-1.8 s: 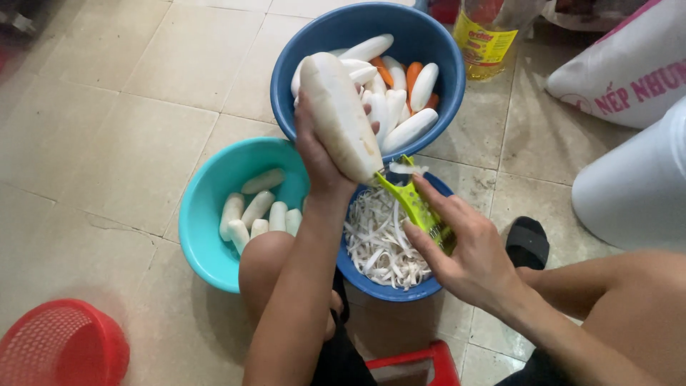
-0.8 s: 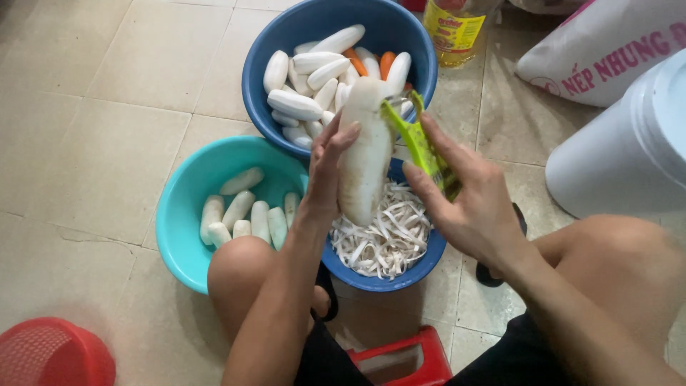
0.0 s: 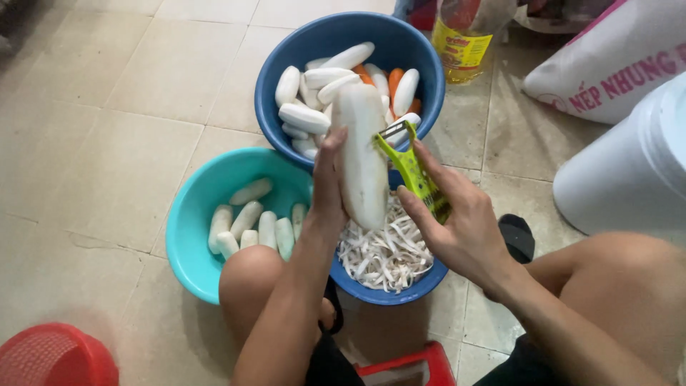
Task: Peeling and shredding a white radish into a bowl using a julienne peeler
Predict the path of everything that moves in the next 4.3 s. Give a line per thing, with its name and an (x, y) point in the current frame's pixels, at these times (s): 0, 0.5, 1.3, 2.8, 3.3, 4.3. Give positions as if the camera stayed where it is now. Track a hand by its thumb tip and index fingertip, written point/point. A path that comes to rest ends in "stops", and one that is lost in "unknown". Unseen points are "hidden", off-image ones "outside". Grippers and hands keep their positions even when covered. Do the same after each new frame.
large white radish: (361, 154) (384, 170) (305, 128) (303, 123) (382, 168) (329, 134)
lime green peeler: (413, 173) (434, 154) (382, 231) (391, 225) (431, 156) (402, 201)
left hand: (344, 131)/(366, 120) (380, 153)/(387, 125) (268, 118)/(290, 98) (267, 109)/(301, 89) (372, 143)/(380, 119) (301, 114)/(334, 102)
right hand: (402, 196)/(415, 141) (424, 179)/(438, 122) (376, 255)/(379, 201) (385, 253)/(389, 198) (419, 181)/(436, 123) (393, 225)/(403, 167)

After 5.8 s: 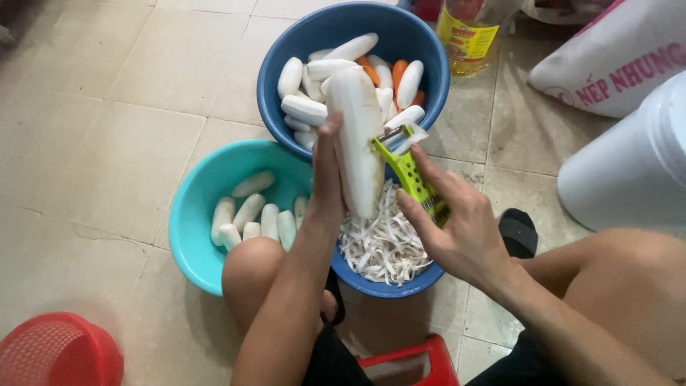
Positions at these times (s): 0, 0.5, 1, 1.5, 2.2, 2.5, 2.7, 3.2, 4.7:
large white radish: (357, 140) (389, 166) (322, 119) (369, 150) (374, 147) (301, 115) (327, 127) (356, 140) (366, 145)
lime green peeler: (411, 176) (439, 147) (392, 216) (419, 164) (416, 170) (389, 222) (398, 195) (401, 174) (408, 171)
left hand: (339, 116)/(369, 105) (383, 146)/(394, 119) (298, 101)/(322, 81) (355, 124)/(369, 108) (365, 129)/(379, 109) (270, 100)/(287, 73) (296, 109)/(328, 87) (339, 119)/(349, 101) (350, 126)/(365, 116)
right hand: (401, 200)/(413, 143) (426, 171)/(443, 114) (384, 242)/(391, 187) (407, 187)/(422, 131) (410, 197)/(421, 141) (383, 249)/(388, 194) (391, 221)/(400, 162) (392, 202)/(407, 143) (401, 200)/(415, 139)

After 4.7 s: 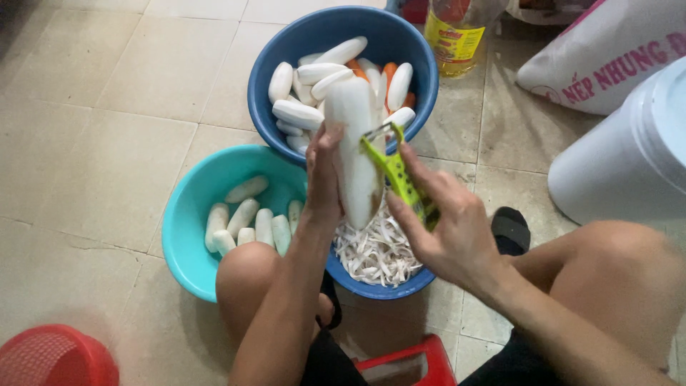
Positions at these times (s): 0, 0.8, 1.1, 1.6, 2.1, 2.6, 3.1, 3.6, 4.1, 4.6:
large white radish: (356, 149) (344, 146) (361, 159) (371, 172) (294, 132) (334, 145) (373, 167) (354, 152) (313, 133) (368, 167)
lime green peeler: (398, 174) (425, 157) (429, 151) (417, 153) (377, 220) (421, 161) (422, 148) (399, 176) (388, 197) (416, 152)
left hand: (340, 130)/(354, 121) (323, 121)/(346, 107) (345, 130)/(368, 120) (364, 150)/(376, 129) (250, 113)/(282, 92) (305, 115)/(333, 97) (360, 143)/(374, 124) (331, 124)/(354, 124) (278, 109)/(322, 93) (356, 144)/(372, 127)
right hand: (392, 203)/(403, 143) (413, 187)/(436, 122) (415, 180)/(434, 120) (407, 178)/(421, 120) (372, 245)/(378, 191) (409, 192)/(434, 127) (413, 177)/(429, 115) (392, 205)/(403, 147) (383, 227)/(391, 166) (407, 182)/(421, 121)

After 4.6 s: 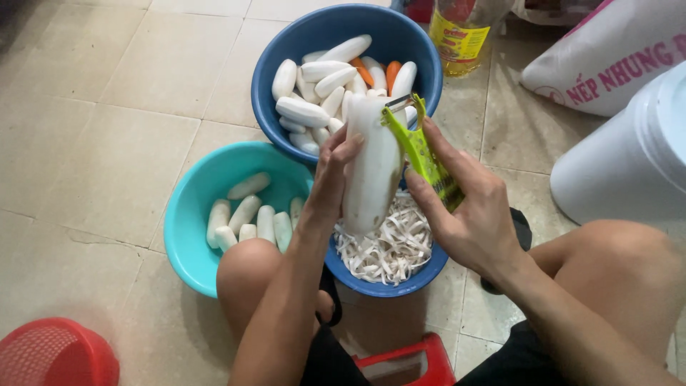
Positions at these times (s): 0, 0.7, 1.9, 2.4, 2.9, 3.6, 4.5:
large white radish: (372, 165) (301, 122) (363, 161) (374, 167) (368, 162) (377, 169) (296, 125)
lime green peeler: (421, 150) (378, 222) (421, 151) (424, 154) (420, 166) (433, 158) (379, 230)
left hand: (361, 141)/(377, 124) (260, 101)/(299, 82) (340, 124)/(385, 122) (363, 138)/(379, 120) (358, 135)/(374, 115) (372, 144)/(382, 99) (250, 107)/(274, 80)
right hand: (411, 179)/(427, 119) (372, 251)/(376, 194) (427, 176)/(418, 128) (417, 181)/(428, 123) (412, 194)/(425, 136) (424, 184)/(435, 129) (376, 258)/(376, 205)

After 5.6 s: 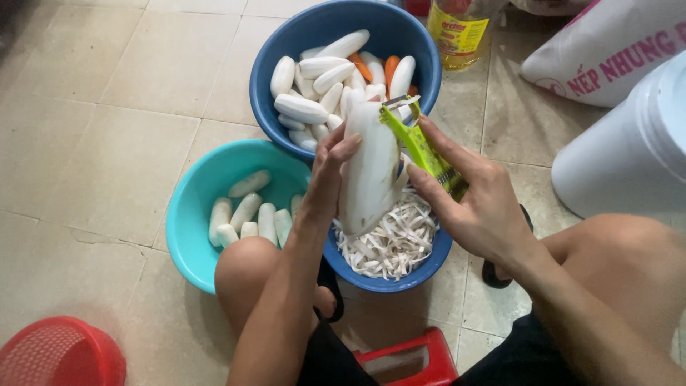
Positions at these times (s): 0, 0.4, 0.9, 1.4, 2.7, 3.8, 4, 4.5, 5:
large white radish: (370, 167) (325, 131) (322, 128) (375, 159) (309, 121) (326, 126) (293, 118) (357, 145) (374, 156)
lime green peeler: (421, 149) (388, 206) (390, 190) (420, 142) (390, 190) (382, 196) (377, 220) (400, 159) (419, 140)
left hand: (356, 142)/(376, 105) (291, 102)/(326, 82) (287, 99)/(329, 90) (365, 134)/(378, 110) (270, 95)/(305, 85) (288, 103)/(337, 91) (248, 97)/(283, 75) (334, 111)/(364, 104) (363, 130)/(373, 105)
right hand: (412, 173)/(420, 117) (383, 232)/(388, 178) (383, 215)/(392, 157) (409, 167)/(423, 109) (383, 216)/(391, 159) (379, 223)/(384, 166) (372, 245)/(375, 194) (390, 185)/(404, 130) (406, 165)/(423, 110)

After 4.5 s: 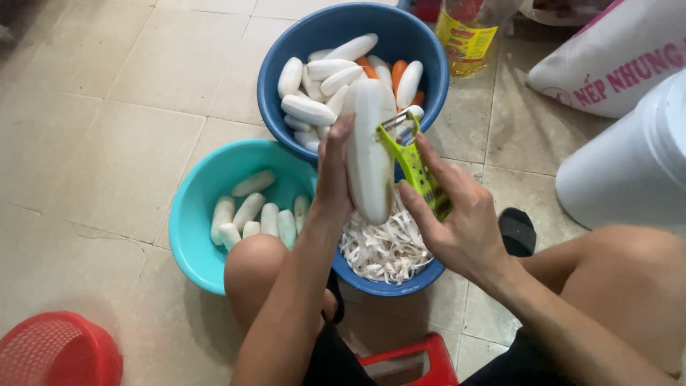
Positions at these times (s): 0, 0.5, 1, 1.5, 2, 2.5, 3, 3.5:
large white radish: (370, 150) (386, 161) (320, 123) (367, 153) (350, 139) (320, 133) (338, 140) (310, 156)
lime green peeler: (414, 165) (434, 147) (391, 222) (413, 170) (399, 206) (401, 225) (394, 227) (409, 227)
left hand: (349, 115)/(378, 109) (377, 136)/(386, 111) (274, 102)/(289, 75) (350, 125)/(385, 110) (329, 115)/(359, 99) (277, 102)/(310, 101) (303, 104)/(309, 107) (265, 115)/(283, 129)
right hand: (403, 191)/(418, 136) (421, 172)/(439, 117) (385, 249)/(392, 195) (403, 196)/(418, 138) (392, 236)/(403, 177) (403, 252)/(401, 206) (394, 235)/(374, 200) (399, 232)/(400, 213)

